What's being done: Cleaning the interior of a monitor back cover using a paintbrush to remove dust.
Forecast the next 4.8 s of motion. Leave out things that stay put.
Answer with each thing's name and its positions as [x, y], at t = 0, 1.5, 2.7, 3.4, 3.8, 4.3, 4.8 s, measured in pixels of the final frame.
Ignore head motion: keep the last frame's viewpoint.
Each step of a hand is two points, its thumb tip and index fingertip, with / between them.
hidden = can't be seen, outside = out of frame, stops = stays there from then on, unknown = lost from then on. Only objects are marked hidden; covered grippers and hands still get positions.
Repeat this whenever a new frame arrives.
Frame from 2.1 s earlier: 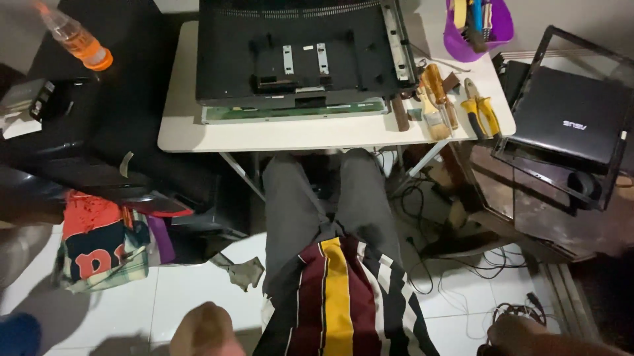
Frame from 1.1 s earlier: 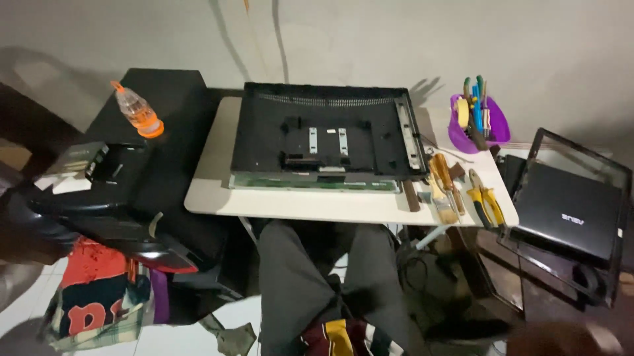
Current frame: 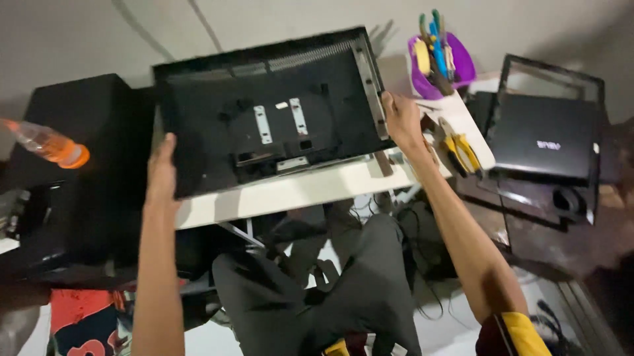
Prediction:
black plastic monitor back cover: [277, 115] [297, 264] [298, 259] [303, 256] [303, 252] stops
paintbrush with orange-tipped handle: hidden [380, 137] [349, 216] [345, 218] [314, 230] [372, 232] [378, 236]
left hand: [169, 130]/[169, 137] [222, 304]/[226, 297] [230, 298]/[212, 290] [245, 297]/[223, 284] [248, 288]/[225, 274] [252, 265]/[234, 257] [226, 256]/[224, 256]
right hand: [390, 91]/[387, 112] [389, 122]/[396, 118] [348, 219]/[344, 215] [347, 219]/[342, 215] [317, 232]/[314, 226] [382, 228]/[376, 227] [386, 232]/[382, 231]

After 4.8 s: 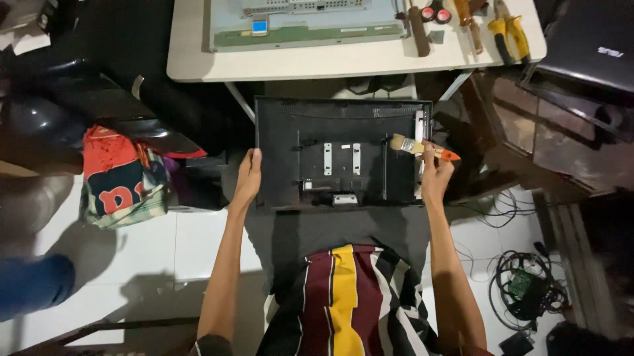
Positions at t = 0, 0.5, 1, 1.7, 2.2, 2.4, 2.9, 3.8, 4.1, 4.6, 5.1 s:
black plastic monitor back cover: [342, 155] [346, 149] [346, 147] [307, 153] [303, 156] [301, 155] [304, 155] stops
paintbrush with orange-tipped handle: [424, 149] [380, 137] [349, 151] [331, 146] [331, 142] [327, 149] [340, 142] [324, 147] [332, 153] [324, 160] [331, 143]
left hand: [257, 148]/[252, 149] [260, 145]/[267, 148] [259, 142]/[265, 148] [228, 170]/[236, 175] [228, 178]/[233, 180] [227, 178]/[232, 179] [225, 180]/[231, 180] [230, 178]/[231, 177] stops
right hand: [427, 147]/[422, 145] [372, 138]/[372, 138] [349, 153]/[349, 153] [335, 150]/[338, 156] [328, 142]/[335, 151] [326, 149]/[334, 158] [338, 139]/[338, 141] [326, 151]/[331, 155] [331, 155]/[342, 162] [322, 162]/[325, 166] [332, 147]/[334, 148]

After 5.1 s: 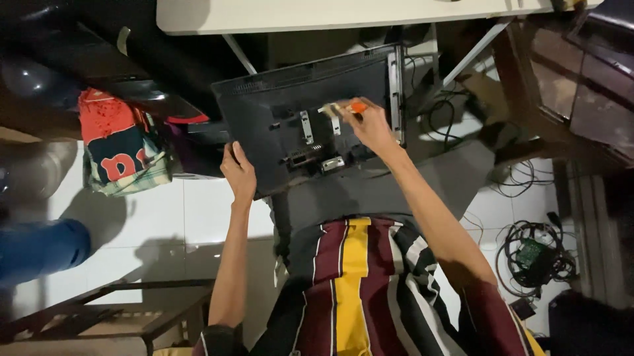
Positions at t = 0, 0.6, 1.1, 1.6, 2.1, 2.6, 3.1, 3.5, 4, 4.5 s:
black plastic monitor back cover: [318, 121] [313, 115] [313, 111] [307, 113] stops
paintbrush with orange-tipped handle: [343, 109] [375, 110] [369, 106] [355, 130] [355, 125] [353, 122] [367, 110] [384, 108] [377, 119] [414, 113]
left hand: [234, 144]/[241, 145] [231, 147]/[234, 147] [232, 148]/[236, 146] [232, 152]/[232, 149] [235, 157]/[233, 150] [233, 158]/[232, 150] [233, 157]/[231, 152] [231, 157]/[230, 151] [226, 155]/[226, 150] [226, 155]/[225, 150]
right hand: [345, 113]/[347, 114] [370, 109]/[376, 118] [367, 107]/[374, 116] [356, 130]/[364, 134] [349, 126]/[361, 130] [352, 121]/[359, 126] [364, 114]/[375, 121] [379, 110]/[386, 114] [374, 121]/[379, 120] [408, 114]/[410, 113]

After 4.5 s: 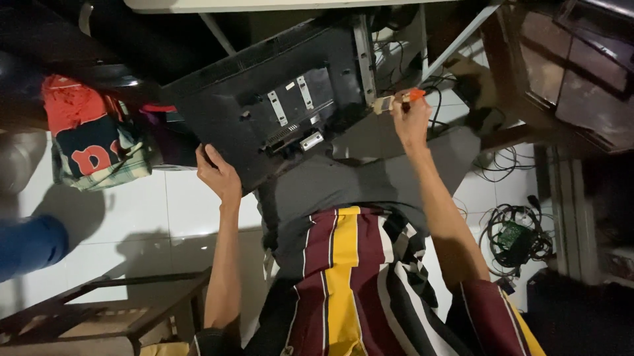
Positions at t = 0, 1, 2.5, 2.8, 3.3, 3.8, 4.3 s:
black plastic monitor back cover: [285, 100] [276, 97] [269, 111] [269, 118] [258, 117] [265, 125] [264, 128]
paintbrush with orange-tipped handle: [398, 100] [385, 107] [362, 102] [365, 104] [362, 108] [354, 113] [349, 124]
left hand: [206, 147]/[205, 142] [194, 146]/[194, 141] [196, 167]/[202, 163] [197, 175]/[202, 169] [196, 190]/[196, 181] [205, 198]/[205, 190] [205, 202]/[201, 193]
right hand: [393, 101]/[394, 100] [384, 106]/[385, 107] [365, 108]/[363, 102] [363, 105]/[365, 107] [360, 106]/[359, 109] [355, 110]/[353, 117] [348, 125]/[348, 122]

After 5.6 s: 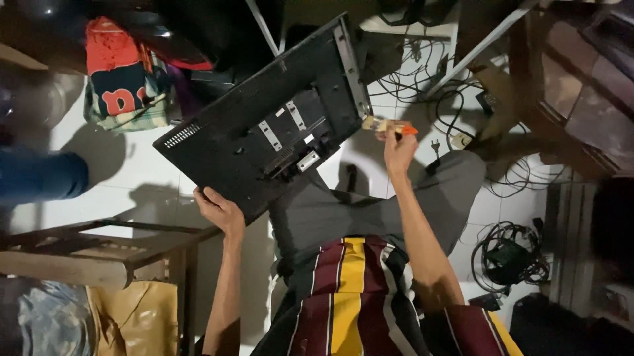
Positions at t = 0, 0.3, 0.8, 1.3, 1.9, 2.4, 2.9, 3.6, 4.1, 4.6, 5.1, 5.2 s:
black plastic monitor back cover: [276, 123] [277, 123] [289, 129] [289, 120] [296, 128] stops
paintbrush with orange-tipped handle: [388, 126] [382, 120] [358, 144] [366, 115] [349, 143] [342, 142] [353, 135] [358, 141] [337, 160] [339, 161] [335, 168] [337, 168]
left hand: [205, 191]/[209, 182] [204, 184]/[211, 178] [211, 173]/[218, 171] [210, 174]/[217, 170] [215, 174]/[221, 168] [217, 176]/[224, 170] [216, 177]/[223, 171] [218, 177]/[226, 171] [221, 175]/[228, 169] stops
right hand: [390, 126]/[385, 128] [380, 122]/[376, 126] [359, 142]/[361, 144] [360, 117]/[368, 125] [347, 144]/[352, 150] [337, 144]/[349, 152] [347, 139]/[359, 143] [350, 145]/[360, 146] [338, 162]/[342, 159] [343, 166]/[339, 164] [335, 172]/[333, 171] [339, 172]/[336, 169]

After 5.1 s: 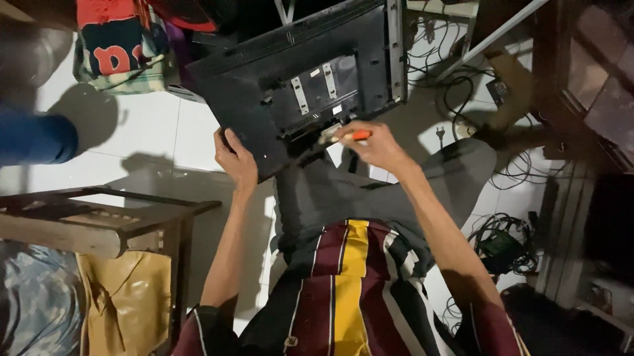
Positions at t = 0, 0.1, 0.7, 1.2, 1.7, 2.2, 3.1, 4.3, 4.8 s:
black plastic monitor back cover: [309, 87] [307, 87] [313, 86] [315, 91] [313, 91] [320, 90] [319, 87] [320, 86] [321, 93]
paintbrush with orange-tipped handle: [344, 136] [345, 138] [337, 126] [319, 135] [326, 134] [343, 112] [321, 115] [320, 88] [323, 81]
left hand: [222, 132]/[230, 125] [223, 131]/[230, 127] [226, 129]/[234, 124] [230, 129]/[237, 122] [231, 128]/[239, 122] [236, 128]/[242, 122] [235, 126]/[241, 120] [235, 121]/[243, 121] [235, 120]/[241, 117]
right hand: [343, 141]/[341, 139] [347, 142]/[345, 138] [333, 132]/[332, 130] [319, 140]/[314, 138] [329, 139]/[327, 138] [339, 120]/[336, 117] [315, 121]/[315, 118] [312, 94]/[315, 90] [318, 82]/[312, 79]

